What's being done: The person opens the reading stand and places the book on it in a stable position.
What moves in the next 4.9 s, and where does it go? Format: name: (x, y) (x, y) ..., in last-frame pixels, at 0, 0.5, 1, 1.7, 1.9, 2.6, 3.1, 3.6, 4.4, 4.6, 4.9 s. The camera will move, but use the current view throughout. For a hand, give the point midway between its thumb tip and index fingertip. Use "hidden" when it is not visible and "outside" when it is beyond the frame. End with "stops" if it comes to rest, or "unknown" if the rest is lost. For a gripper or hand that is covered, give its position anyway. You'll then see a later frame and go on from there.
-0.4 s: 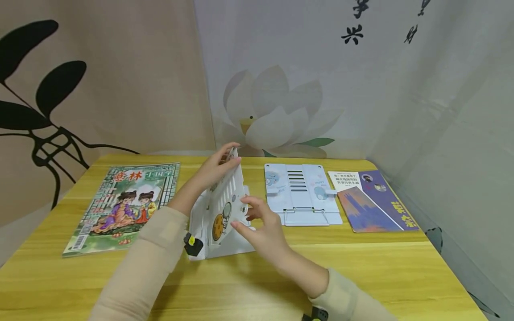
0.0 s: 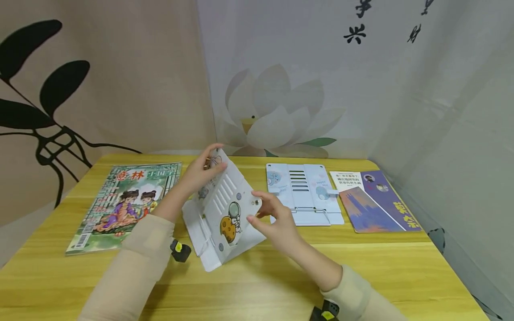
white reading stand with space cartoons: (224, 208) (223, 206) (220, 201) (220, 187) (221, 183) (223, 176) stops
left hand: (220, 153) (200, 161) (189, 162) (189, 152) (189, 150) (191, 143) (173, 156) (132, 171) (94, 194) (96, 198) (98, 200)
right hand: (246, 206) (257, 190) (255, 175) (251, 155) (251, 151) (251, 145) (251, 155) (216, 182) (169, 215) (162, 219) (160, 220)

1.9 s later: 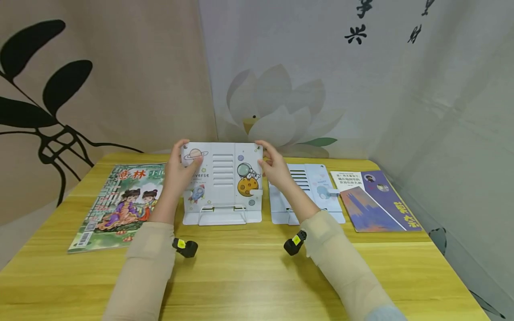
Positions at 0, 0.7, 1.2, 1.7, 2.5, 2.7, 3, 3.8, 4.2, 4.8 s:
green illustrated magazine: (131, 204) (131, 204) (131, 204) (131, 204) (131, 204) (132, 204) (133, 204) (131, 205) (130, 199) (122, 191)
left hand: (191, 149) (193, 142) (175, 155) (134, 170) (96, 193) (98, 196) (100, 199) (99, 201) (95, 197) (85, 192)
right hand: (252, 150) (252, 144) (252, 154) (217, 181) (171, 214) (164, 218) (162, 219) (163, 224) (162, 223) (160, 220)

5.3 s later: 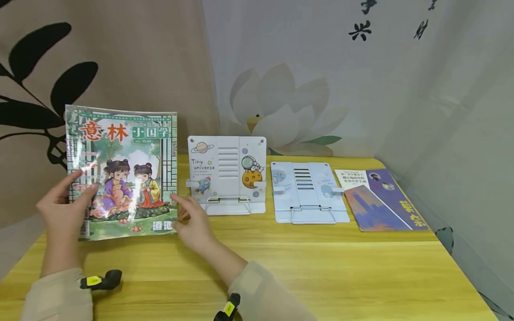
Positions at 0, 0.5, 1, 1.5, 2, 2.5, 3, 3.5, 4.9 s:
green illustrated magazine: (124, 175) (145, 157) (167, 148) (170, 149) (172, 148) (172, 142) (172, 142) (171, 147) (175, 179)
left hand: (85, 178) (97, 164) (121, 160) (118, 161) (116, 152) (119, 149) (118, 149) (117, 151) (121, 179)
right hand: (167, 208) (185, 189) (209, 177) (209, 174) (210, 164) (210, 160) (209, 159) (210, 160) (208, 184)

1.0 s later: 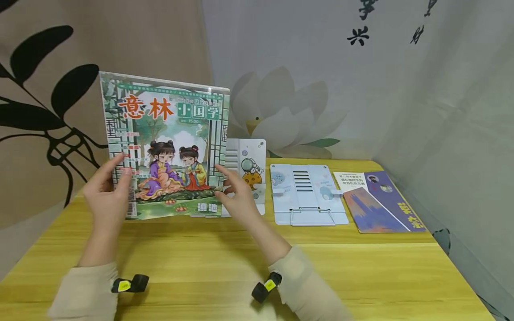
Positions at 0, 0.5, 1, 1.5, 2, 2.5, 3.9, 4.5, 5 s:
green illustrated magazine: (169, 150) (171, 151) (173, 150) (173, 144) (173, 144) (173, 148) (175, 180) stops
left hand: (123, 161) (119, 162) (117, 153) (120, 150) (119, 150) (119, 153) (122, 181) (127, 175) (186, 196)
right hand: (210, 179) (209, 175) (211, 165) (211, 162) (210, 161) (210, 161) (208, 185) (227, 178) (260, 191)

